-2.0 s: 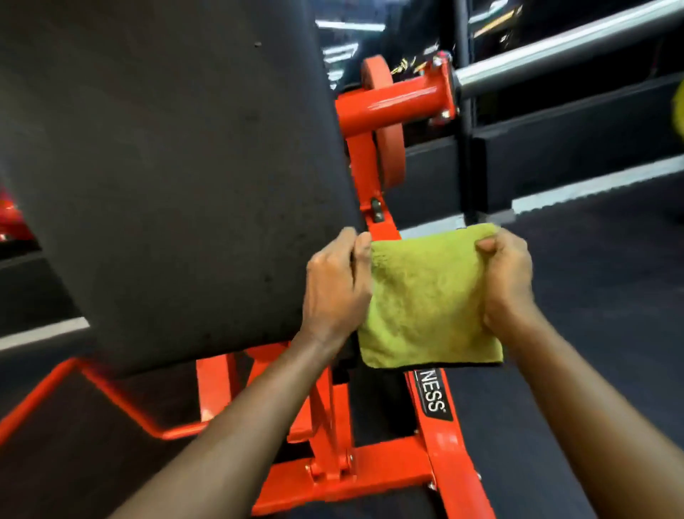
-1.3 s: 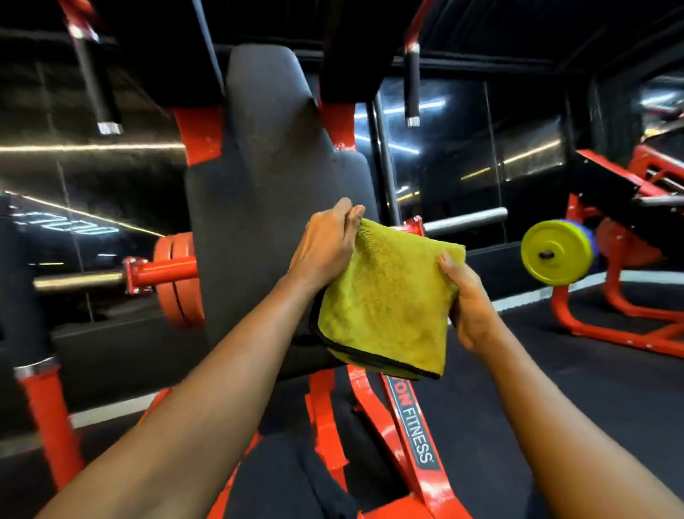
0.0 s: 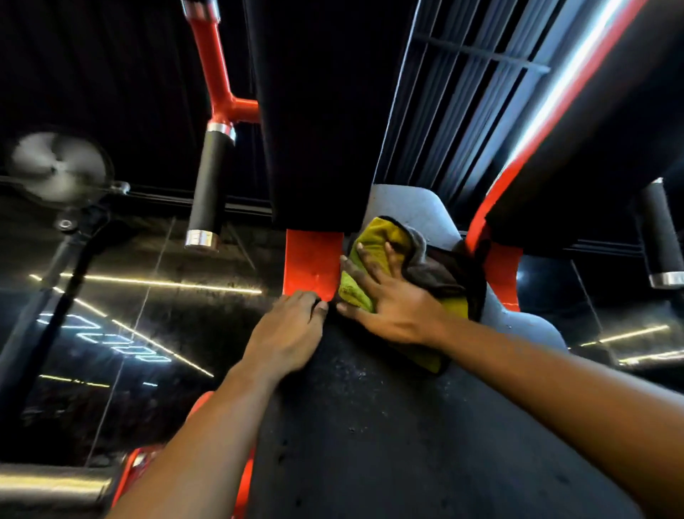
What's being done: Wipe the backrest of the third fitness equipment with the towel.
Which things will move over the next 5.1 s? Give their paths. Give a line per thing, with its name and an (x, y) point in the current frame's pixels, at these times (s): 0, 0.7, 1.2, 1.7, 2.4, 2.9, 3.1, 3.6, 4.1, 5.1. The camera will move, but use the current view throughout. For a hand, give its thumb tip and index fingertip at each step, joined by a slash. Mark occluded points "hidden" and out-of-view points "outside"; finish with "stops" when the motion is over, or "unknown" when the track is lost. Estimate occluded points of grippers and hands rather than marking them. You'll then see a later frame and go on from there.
yellow-green towel with black trim: (404, 276) (415, 256) (407, 209) (412, 213) (423, 219) (407, 212) (406, 232) (431, 255) (461, 298) (409, 245)
right hand: (344, 306)/(347, 256) (354, 249)/(362, 218) (363, 201)/(367, 184) (372, 197)/(383, 184) (389, 204)/(396, 193) (364, 193)/(371, 182) (355, 229)/(354, 209) (401, 242)/(396, 217) (418, 274)/(425, 241) (362, 244)/(370, 212)

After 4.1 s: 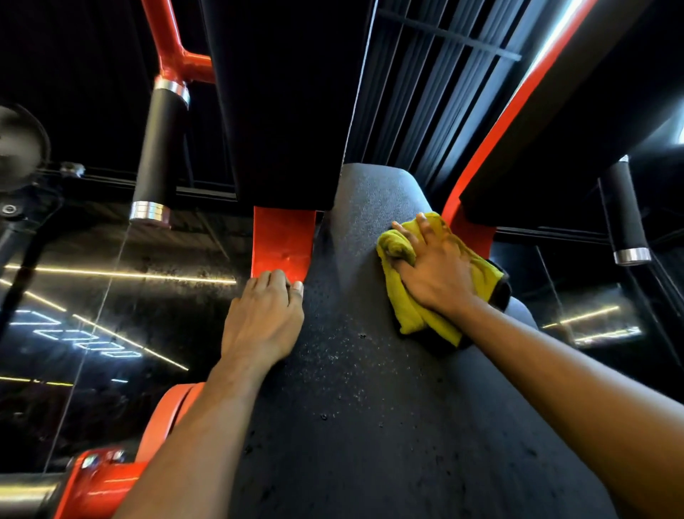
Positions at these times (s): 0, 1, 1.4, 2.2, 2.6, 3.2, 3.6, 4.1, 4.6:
yellow-green towel with black trim: (436, 278) (384, 225) (376, 222) (379, 188) (393, 204) (379, 243) (437, 281) (441, 286) (496, 348)
left hand: (293, 279)/(287, 291) (290, 279)/(287, 292) (290, 279)/(287, 293) (290, 279)/(285, 294) (289, 278)/(285, 292) (287, 285)/(287, 296) (289, 281)/(288, 297) (295, 284)/(288, 294) (292, 294)/(288, 287)
right hand: (393, 255)/(401, 221) (335, 223)/(344, 190) (329, 204)/(348, 177) (344, 179)/(354, 168) (368, 192)/(379, 181) (336, 233)/(347, 210) (408, 267)/(418, 240) (416, 277)/(427, 250) (461, 335)/(465, 298)

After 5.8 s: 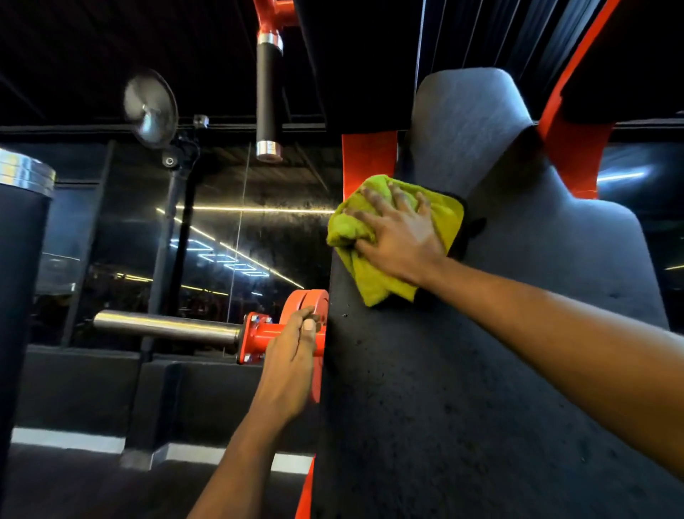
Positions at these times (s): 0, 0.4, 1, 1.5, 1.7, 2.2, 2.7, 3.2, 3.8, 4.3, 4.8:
yellow-green towel with black trim: (395, 235) (382, 256) (427, 247) (478, 231) (513, 220) (557, 248) (601, 279) (559, 265) (547, 268) (567, 251) (603, 280)
left hand: (310, 317)/(323, 306) (300, 275)/(308, 265) (342, 240)/(341, 222) (372, 218)/(365, 199) (377, 216)/(366, 200) (383, 218)/(366, 203) (380, 213)/(367, 204) (379, 209)/(366, 208) (384, 220)/(364, 204) (408, 262)/(400, 229) (414, 265)/(400, 230)
right hand: (355, 243)/(350, 210) (349, 268)/(335, 235) (399, 253)/(386, 220) (444, 234)/(442, 197) (476, 217)/(485, 183) (510, 245)/(518, 209) (553, 258)/(574, 224) (510, 264)/(512, 220) (496, 269)/(497, 224) (506, 245)/(528, 209) (547, 255)/(578, 220)

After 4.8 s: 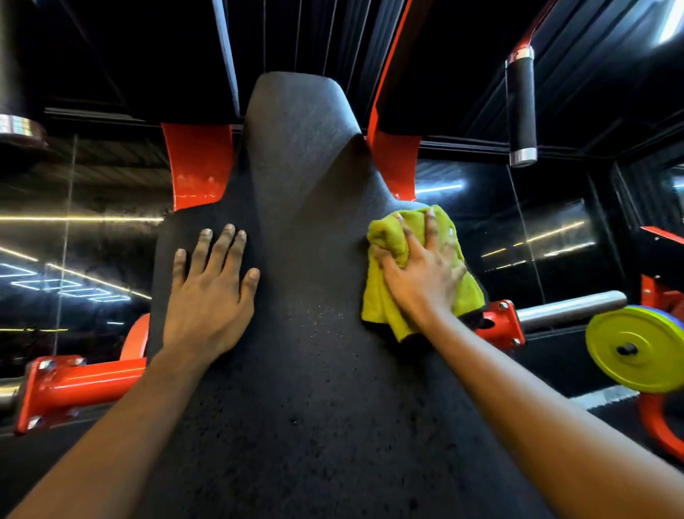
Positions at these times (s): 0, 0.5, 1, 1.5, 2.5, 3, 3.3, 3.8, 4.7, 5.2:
yellow-green towel with black trim: (419, 270) (437, 306) (424, 331) (438, 332) (382, 264) (317, 435) (282, 468) outside (207, 337) (196, 441)
left hand: (251, 271)/(237, 234) (246, 270)/(235, 232) (242, 269)/(233, 234) (246, 271)/(234, 233) (191, 282)/(188, 243) (175, 327)/(205, 293) (207, 421)/(248, 357) (165, 458)/(153, 436) (275, 303)/(216, 257) (242, 392)/(204, 349)
right hand: (377, 251)/(399, 219) (404, 284)/(419, 247) (385, 322)/(400, 274) (407, 321)/(428, 279) (333, 256)/(342, 216) (264, 433)/(260, 366) (266, 363)/(257, 356) (255, 446)/(247, 459) (319, 255)/(322, 237) (333, 277)/(341, 241)

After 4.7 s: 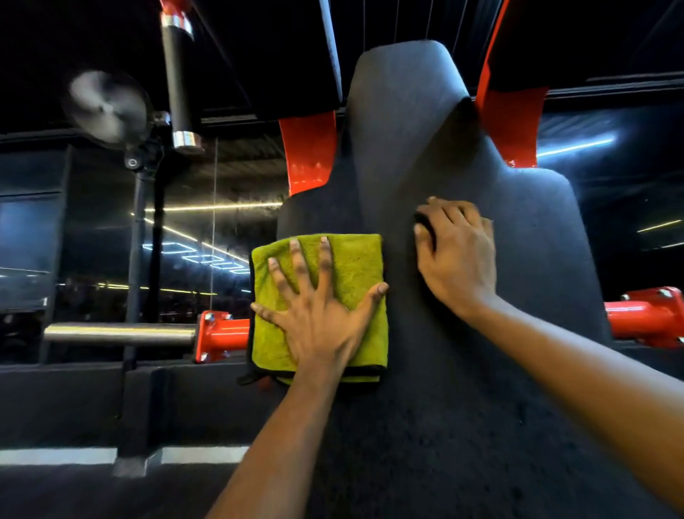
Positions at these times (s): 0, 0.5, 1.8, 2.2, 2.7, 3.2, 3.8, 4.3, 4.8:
yellow-green towel with black trim: (318, 306) (312, 391) (315, 238) (314, 340) (316, 416) (310, 409) (311, 473) outside outside
left hand: (376, 280)/(325, 237) (347, 357)/(316, 316) (360, 213)/(328, 188) (330, 306)/(305, 279) (354, 377)/(322, 337) (344, 367)/(312, 330) (331, 417)/(304, 377) (342, 486)/(311, 444) outside/(332, 493)
right hand: (420, 234)/(423, 215) (435, 256)/(444, 218) (436, 258)/(447, 221) (437, 259)/(447, 221) (420, 304)/(427, 264) (420, 306)/(426, 265) (383, 302)/(381, 261) (368, 302)/(366, 263) (371, 301)/(366, 264)

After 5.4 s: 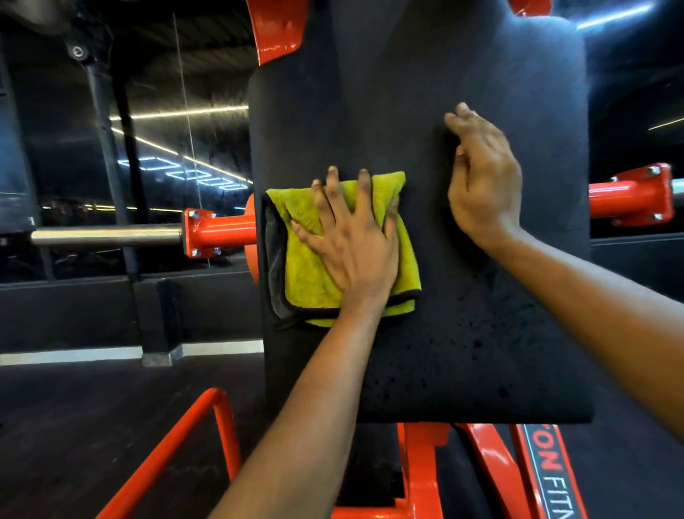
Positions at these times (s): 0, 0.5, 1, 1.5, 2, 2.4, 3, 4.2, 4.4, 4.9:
yellow-green towel with black trim: (342, 248) (329, 271) (391, 280) (385, 294) (544, 204) (540, 297) (545, 248) (463, 398) (540, 401) (401, 415)
left hand: (393, 207)/(363, 182) (298, 212)/(317, 194) (265, 212)/(277, 172) (270, 219)/(278, 174) (336, 227)/(332, 187) (336, 227)/(330, 187) (337, 228)/(329, 187) (306, 273)/(295, 234) stops
right hand: (477, 148)/(465, 116) (328, 260)/(349, 232) (361, 259)/(390, 216) (327, 289)/(344, 244) (493, 175)/(520, 128) (497, 283)/(524, 244) (494, 229)/(519, 183) (444, 375)/(474, 338) (516, 365)/(555, 350) (377, 376)/(413, 354)

